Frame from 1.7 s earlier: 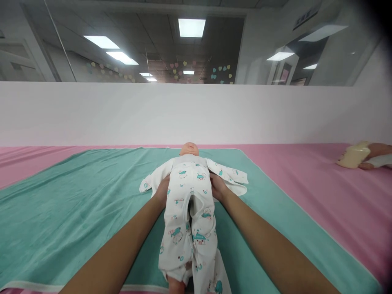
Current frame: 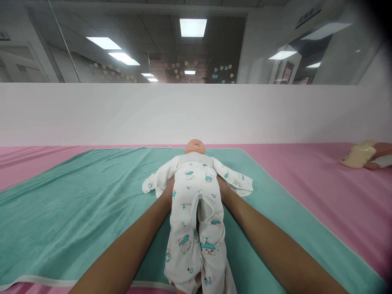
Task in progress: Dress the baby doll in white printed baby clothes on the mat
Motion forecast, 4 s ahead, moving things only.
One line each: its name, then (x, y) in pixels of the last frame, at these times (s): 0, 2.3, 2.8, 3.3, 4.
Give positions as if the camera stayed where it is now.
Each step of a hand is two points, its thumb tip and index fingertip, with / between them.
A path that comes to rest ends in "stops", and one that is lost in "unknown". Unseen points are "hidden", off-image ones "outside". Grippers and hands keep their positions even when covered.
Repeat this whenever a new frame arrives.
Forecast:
left hand: (186, 174)/(185, 179) (182, 171)/(186, 172) (183, 167)/(196, 170) (180, 171)/(179, 176) (179, 168)/(181, 169)

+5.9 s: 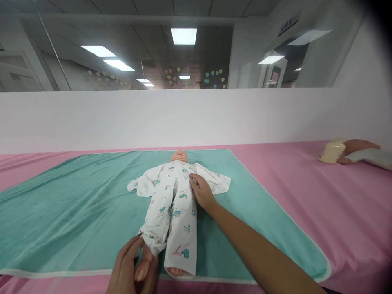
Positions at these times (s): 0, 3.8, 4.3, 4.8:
white printed baby pants: (173, 210) (173, 218) (172, 214) (172, 210)
right hand: (192, 180)/(188, 175) (191, 181)/(188, 177) (156, 262)/(170, 249) (155, 261)/(163, 259)

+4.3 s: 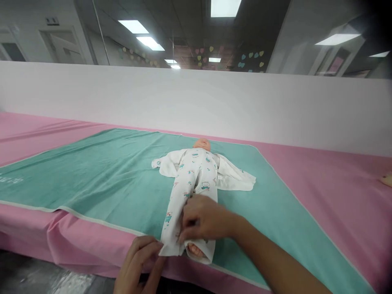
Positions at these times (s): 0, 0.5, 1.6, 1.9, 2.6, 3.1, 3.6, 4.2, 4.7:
white printed baby shirt: (201, 155) (201, 155) (201, 155) (201, 155) (200, 155) (195, 153) (194, 156) (189, 153) (193, 156)
left hand: (161, 253)/(162, 243) (168, 238)/(159, 227) (184, 256)/(197, 256) (185, 256)/(198, 255) (171, 153)/(169, 155) (185, 159)/(188, 156) (181, 157)/(179, 155) (181, 163)/(185, 161) (181, 166)/(184, 167)
right hand: (181, 240)/(193, 231) (180, 238)/(187, 239) (231, 166)/(230, 173) (232, 168)/(234, 166) (229, 169)/(233, 171) (216, 163)/(211, 161) (198, 171)/(200, 158) (189, 163)/(192, 170) (186, 153)/(189, 150)

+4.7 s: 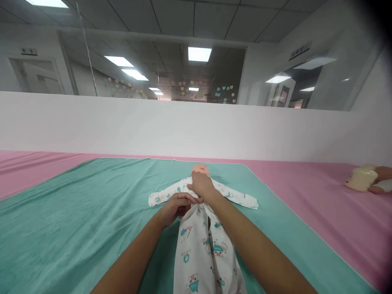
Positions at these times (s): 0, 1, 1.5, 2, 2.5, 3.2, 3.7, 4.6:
white printed baby pants: (204, 243) (207, 246) (207, 246) (207, 246) (199, 241) (214, 252) stops
white printed baby shirt: (200, 189) (205, 188) (207, 189) (205, 190) (209, 190) (209, 193) (207, 195) (204, 197)
left hand: (192, 203)/(195, 205) (187, 194)/(187, 194) (206, 203)/(210, 194) (183, 219)/(185, 202) unknown
right hand: (189, 184)/(192, 180) (215, 190)/(211, 183) (217, 190)/(209, 185) (231, 223)/(227, 215) (230, 218)/(235, 225) (215, 235)/(208, 217) (223, 210)/(218, 193) (232, 200)/(233, 210)

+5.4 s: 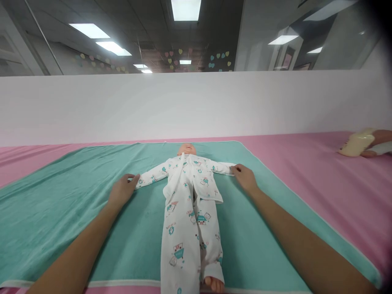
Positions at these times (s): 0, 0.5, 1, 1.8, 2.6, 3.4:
left hand: (140, 175)/(136, 178) (135, 174)/(129, 168) (131, 174)/(125, 166) (151, 175)/(151, 174) (171, 186)/(177, 182) (188, 201)/(199, 189)
right hand: (233, 167)/(233, 173) (236, 168)/(239, 170) (242, 162)/(244, 164) (227, 166)/(226, 163) (197, 202)/(195, 191) (198, 183)/(191, 179)

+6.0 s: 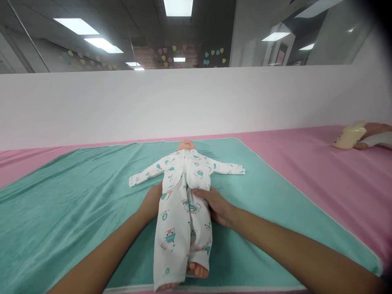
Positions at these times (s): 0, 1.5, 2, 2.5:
left hand: (174, 194)/(175, 189) (159, 188)/(164, 186) (170, 189)/(173, 187) (179, 197)/(181, 198)
right hand: (194, 192)/(191, 182) (207, 178)/(218, 191) (193, 199)/(197, 195) (194, 195)/(197, 193)

